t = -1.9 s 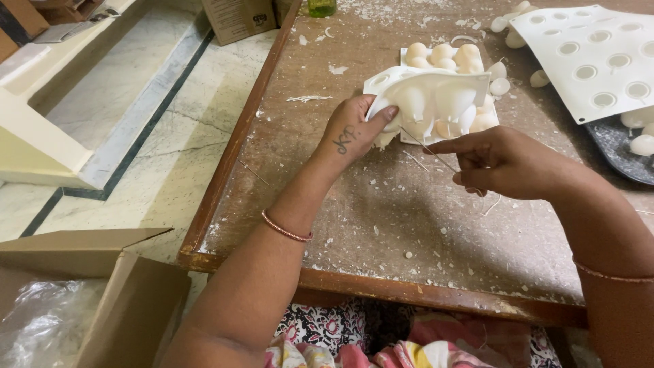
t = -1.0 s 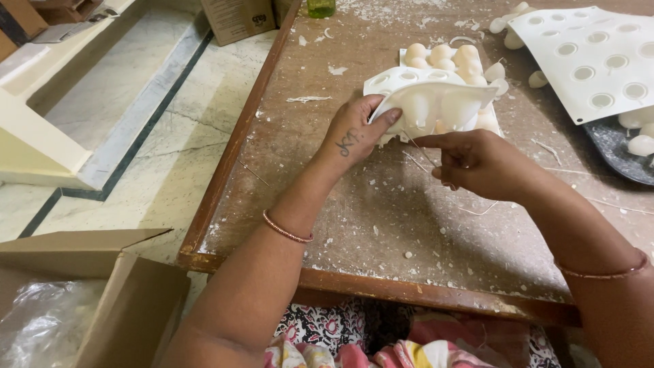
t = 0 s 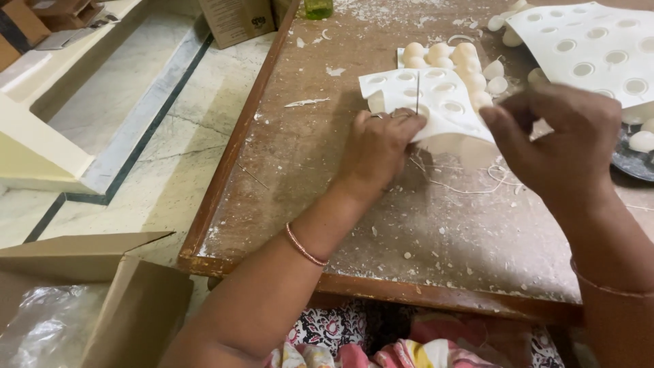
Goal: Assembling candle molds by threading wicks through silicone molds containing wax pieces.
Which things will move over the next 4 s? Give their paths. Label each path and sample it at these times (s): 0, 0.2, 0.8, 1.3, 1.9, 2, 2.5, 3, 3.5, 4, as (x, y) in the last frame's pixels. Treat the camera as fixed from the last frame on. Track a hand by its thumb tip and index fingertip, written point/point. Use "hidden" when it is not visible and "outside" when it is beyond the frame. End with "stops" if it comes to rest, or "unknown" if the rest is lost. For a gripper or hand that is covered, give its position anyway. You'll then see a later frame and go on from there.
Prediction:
white silicone mold with pale wax pieces: (429, 107) (430, 111) (426, 108) (434, 119) (437, 119) (438, 116) (419, 106) (424, 118) (425, 115) (423, 110)
long metal needle: (418, 94) (438, 122) (430, 139) (458, 133) (455, 143) (455, 145) (453, 152) (450, 208) (479, 235) (479, 235)
long white wick string: (475, 190) (469, 190) (470, 189) (485, 190) (533, 186) (533, 186) (533, 186) (533, 186) (533, 186) (611, 202)
left hand: (418, 133)/(425, 123) (427, 138)/(432, 142) (433, 152)/(440, 154) (432, 157)/(439, 162) (433, 170)/(431, 166) (438, 160)/(430, 157) (423, 131)/(409, 121) (418, 144)/(415, 132) (431, 146)/(426, 151) (435, 154)/(432, 158)
right hand: (492, 108)/(495, 120) (462, 117)/(458, 104) (449, 131)/(448, 128) (499, 93)/(493, 102) (591, 59)/(572, 69) (546, 76)/(532, 88) (462, 149)/(456, 143) (466, 210)/(457, 201) (452, 130)/(448, 123) (440, 139)/(443, 136)

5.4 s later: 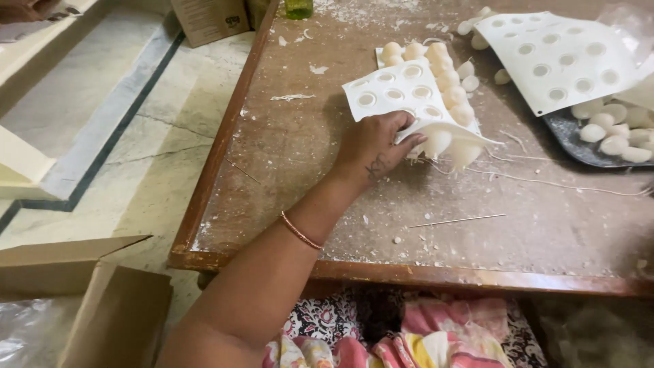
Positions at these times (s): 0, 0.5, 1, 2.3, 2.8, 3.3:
red-handled scissors: hidden hidden (628, 263) (482, 212) hidden hidden
left hand: (427, 136)/(410, 133) (419, 122)/(413, 122) (424, 123)/(423, 128) (459, 155)/(441, 159) (445, 129)/(395, 143) (352, 75)/(338, 79)

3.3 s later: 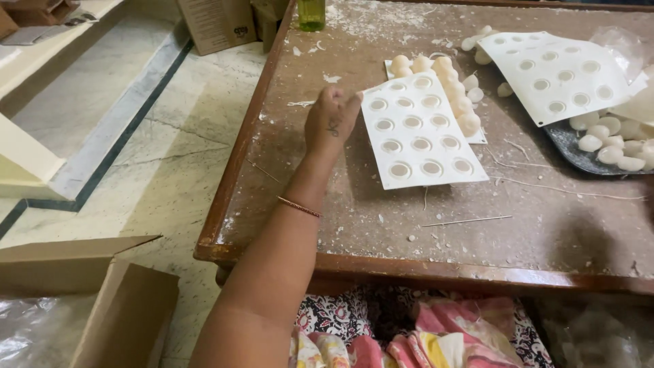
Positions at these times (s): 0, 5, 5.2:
white silicone mold with pale wax pieces: (421, 131) hidden (565, 42)
15-cavity silicone mold with peach wax: (450, 84) (450, 84) (422, 84)
left hand: (362, 92)/(347, 94) (385, 102)/(372, 80) (383, 103)/(370, 78)

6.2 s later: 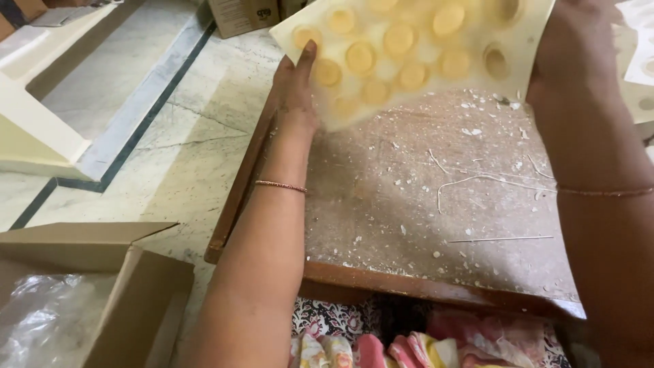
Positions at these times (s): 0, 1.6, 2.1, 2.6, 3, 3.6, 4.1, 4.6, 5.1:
15-cavity silicone mold with peach wax: (414, 51) (367, 124) (359, 123) (361, 118) stops
8-cavity white silicone mold: hidden hidden hidden (529, 21) (477, 61) (483, 64) (487, 58) (486, 56) (485, 52)
left hand: (310, 41)/(308, 41) (348, 96)/(319, 52) (348, 98)/(322, 54) (354, 100)/(330, 57) (360, 101)/(335, 56) (359, 103)/(335, 59) (362, 108)/(342, 62) (365, 109)/(345, 63) (371, 110)/(353, 66)

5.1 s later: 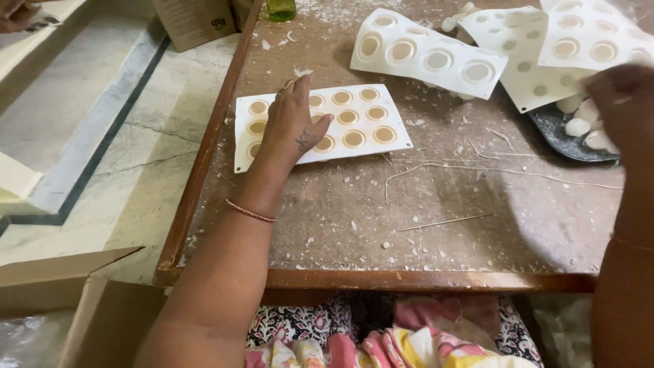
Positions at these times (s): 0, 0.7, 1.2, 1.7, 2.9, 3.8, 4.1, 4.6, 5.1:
long metal needle: (446, 222) (446, 222) (446, 222) (489, 219) (457, 107) (465, 131) stops
long white wick string: (506, 171) (499, 166) (527, 170) (547, 160) (587, 173) stops
left hand: (330, 117)/(308, 75) (375, 137)/(374, 105) (443, 180)/(440, 171) (463, 216)/(457, 213) (433, 133)/(440, 121) (448, 142)/(451, 137) stops
right hand: (575, 97)/(575, 92) (393, 195)/(386, 192) (539, 100)/(537, 102) (587, 89)/(588, 91) (468, 127)/(469, 129) (476, 124)/(474, 126) stops

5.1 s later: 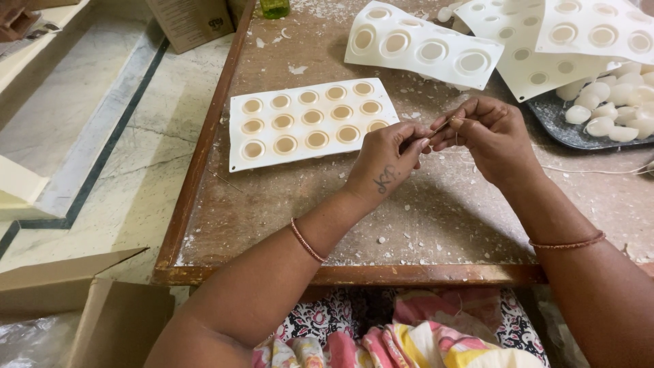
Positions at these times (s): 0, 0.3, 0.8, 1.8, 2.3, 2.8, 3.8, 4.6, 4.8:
long metal needle: (439, 130) (440, 130) (440, 129) (440, 129) (440, 129) (440, 129) (442, 128) (428, 161) (461, 174)
left hand: (427, 141)/(432, 133) (428, 140)/(431, 138) (428, 141)/(433, 135) (427, 141)/(432, 135) (428, 142)/(433, 136) (428, 142)/(434, 133) (435, 137)/(434, 139) (432, 133)/(421, 129) (420, 122)/(414, 124)
right hand: (454, 119)/(453, 125) (455, 119)/(453, 124) (456, 119)/(452, 124) (454, 119)/(453, 125) (453, 121)/(453, 126) (455, 119)/(454, 125) (460, 117)/(451, 120) (442, 138)/(441, 132) (446, 139)/(443, 132)

